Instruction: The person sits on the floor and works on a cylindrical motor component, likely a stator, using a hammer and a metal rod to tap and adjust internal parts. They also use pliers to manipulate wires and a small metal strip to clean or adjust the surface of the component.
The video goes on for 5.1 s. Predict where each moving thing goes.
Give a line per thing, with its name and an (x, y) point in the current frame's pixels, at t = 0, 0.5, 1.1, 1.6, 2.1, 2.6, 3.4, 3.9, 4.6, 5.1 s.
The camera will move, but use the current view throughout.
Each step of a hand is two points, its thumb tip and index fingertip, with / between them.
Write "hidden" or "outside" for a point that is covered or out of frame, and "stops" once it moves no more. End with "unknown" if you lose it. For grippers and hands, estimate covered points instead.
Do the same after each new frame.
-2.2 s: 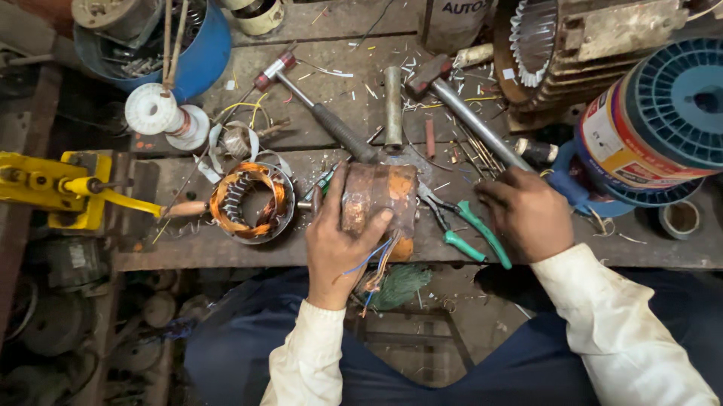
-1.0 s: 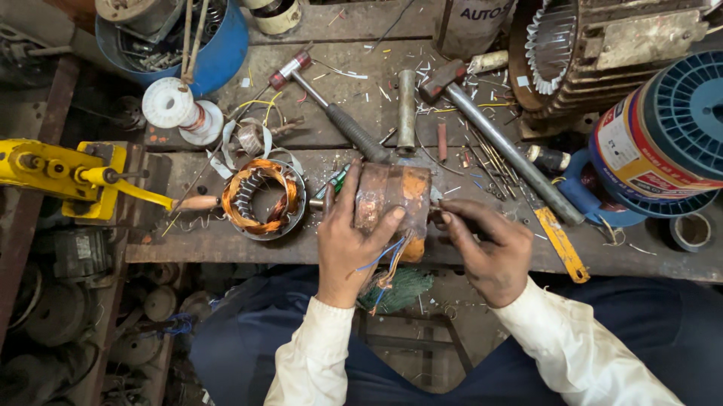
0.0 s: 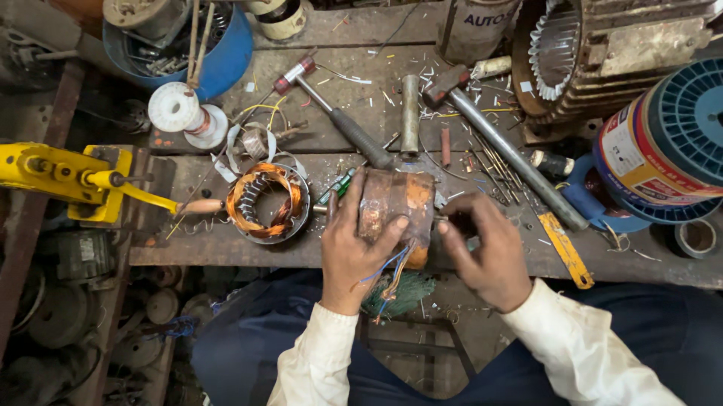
right hand: (449, 216)/(454, 223) (442, 215)/(445, 223) (439, 218)/(444, 226) (433, 220)/(438, 222) (439, 223)/(447, 231) (438, 213)/(444, 234) (439, 213)/(445, 235) (434, 219)/(443, 220) (435, 222)/(442, 220) (440, 217)/(437, 232)

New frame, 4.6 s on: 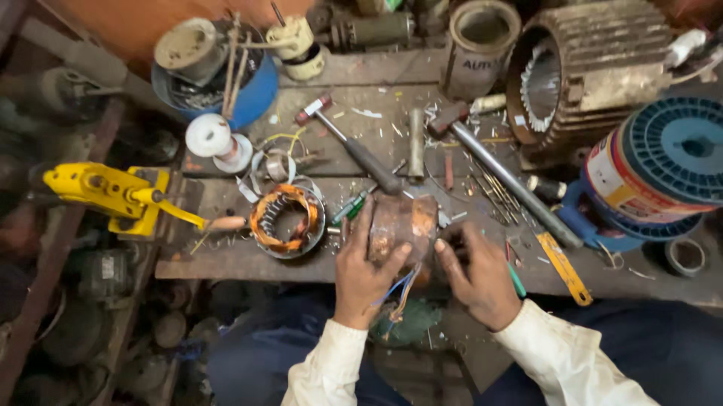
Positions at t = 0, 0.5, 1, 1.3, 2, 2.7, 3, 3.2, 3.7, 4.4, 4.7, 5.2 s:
rusty orange cylindrical motor with shaft and wires: (402, 235) (403, 234) (403, 230) (403, 233) (403, 236) (399, 236) (401, 234) (400, 235) (400, 236) (396, 241) (390, 225) (383, 213)
left hand: (407, 243)/(365, 193) (408, 243)/(368, 195) (408, 243)/(367, 195) (409, 245)/(368, 198) (409, 247)/(370, 199) (405, 247)/(367, 199) (406, 248)/(367, 200) (405, 248)/(367, 199) (406, 247)/(360, 196) (350, 259)/(354, 243) (367, 262)/(358, 255) (361, 255)/(376, 265)
right hand: (439, 238)/(445, 238) (444, 235)/(441, 251) (448, 236)/(448, 240) (449, 235)/(449, 240) (444, 245)/(446, 239) (435, 249)/(440, 241) (439, 247)/(442, 241) (437, 243)/(440, 239) (435, 246)/(439, 239) (510, 194)/(519, 194) (496, 204)/(508, 198) (490, 202)/(509, 202)

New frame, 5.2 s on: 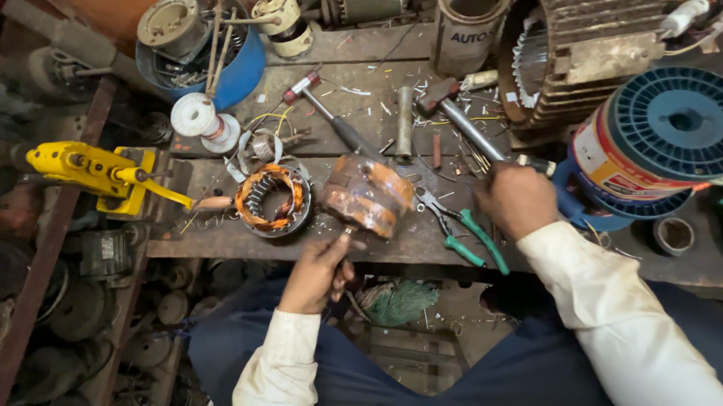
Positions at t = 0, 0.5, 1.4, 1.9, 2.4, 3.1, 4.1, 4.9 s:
long thin metal bolt: hidden (472, 157) (436, 263) (431, 282) (437, 280) (450, 278) (433, 289) (487, 218)
left hand: (344, 237)/(359, 247) (332, 228)/(357, 250) (423, 262)/(417, 251) (422, 279)/(426, 278) (423, 278)/(439, 289) (431, 284)/(436, 292) (423, 291)/(428, 291) (380, 241)/(418, 182)
right hand: (477, 187)/(497, 187) (482, 183)/(480, 184) (447, 261)/(454, 230) (449, 273)/(450, 257) (459, 274)/(454, 262) (478, 271)/(470, 267) (457, 283)/(438, 284) (532, 215)/(526, 219)

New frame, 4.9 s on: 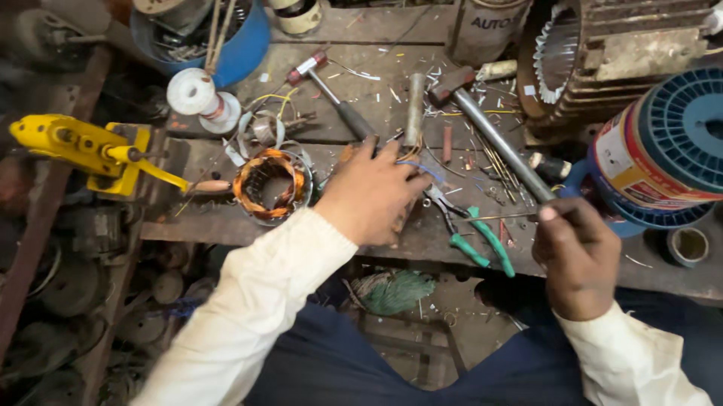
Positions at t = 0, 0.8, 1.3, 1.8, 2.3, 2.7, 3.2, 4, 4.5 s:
rusty orange cylindrical motor with shaft and wires: (378, 201) (383, 204) (387, 204) (388, 204) (389, 204) (389, 205) (392, 208) (401, 215) (406, 224)
long thin metal bolt: (503, 217) (465, 216) (458, 196) (441, 194) (443, 194) (444, 198) (444, 220) (457, 243) (459, 255)
left hand: (387, 236)/(430, 175) (380, 183)/(362, 156) (385, 184)/(364, 158) (388, 189)/(364, 158) (389, 189)/(364, 156) (391, 191)/(365, 156) (404, 211)/(376, 160) (417, 245)/(382, 182) (421, 264)/(384, 193)
right hand: (552, 215)/(545, 219) (501, 227)/(505, 222) (487, 209)/(494, 204) (470, 212)/(458, 193) (467, 214)/(459, 194) (451, 212)/(460, 202) (445, 227)/(452, 215) (460, 256)/(462, 245) (453, 272)/(462, 239)

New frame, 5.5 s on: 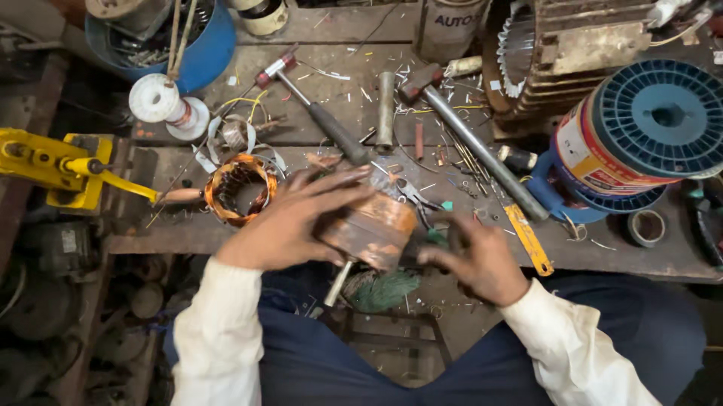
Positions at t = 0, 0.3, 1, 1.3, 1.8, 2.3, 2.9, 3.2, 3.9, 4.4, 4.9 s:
rusty orange cylindrical motor with shaft and wires: (368, 226) (348, 210) (337, 207) (341, 208) stops
left hand: (337, 269)/(369, 194) (311, 229)/(318, 195) (308, 160)/(319, 129) (314, 158)/(344, 152) (319, 164)/(347, 161) stops
right hand: (419, 257)/(432, 218) (387, 249)/(393, 202) (424, 223)/(413, 214) (407, 220)/(399, 203) (401, 240)/(400, 228) (401, 241)/(395, 229) (400, 238)/(399, 226) (396, 237)/(397, 226) (396, 224)/(396, 236) stops

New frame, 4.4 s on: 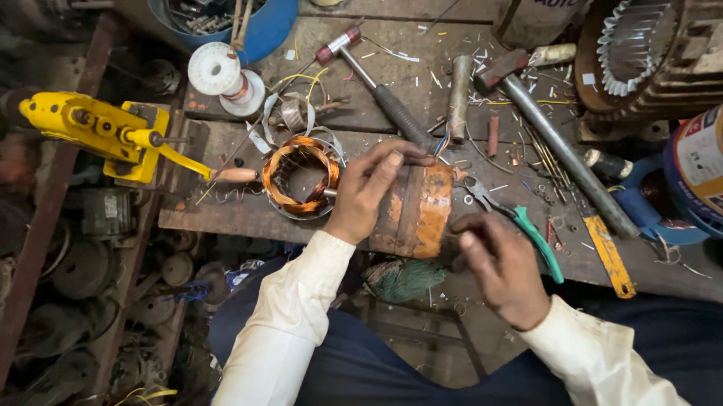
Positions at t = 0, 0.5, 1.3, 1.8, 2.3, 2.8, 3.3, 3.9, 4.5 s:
left hand: (395, 155)/(417, 152) (393, 156)/(416, 154) (393, 159)/(415, 156) (398, 166)/(419, 158) (398, 167)/(420, 160) (391, 165)/(416, 163) (392, 163)/(419, 162) (383, 161)/(409, 160) (382, 164)/(407, 160)
right hand: (468, 236)/(465, 244) (463, 230)/(458, 243) (463, 248)/(460, 228) (464, 243)/(460, 226) (459, 247)/(457, 231) (457, 236)/(456, 253) (447, 232)/(457, 232) (443, 236)/(451, 237) (426, 250)/(451, 236)

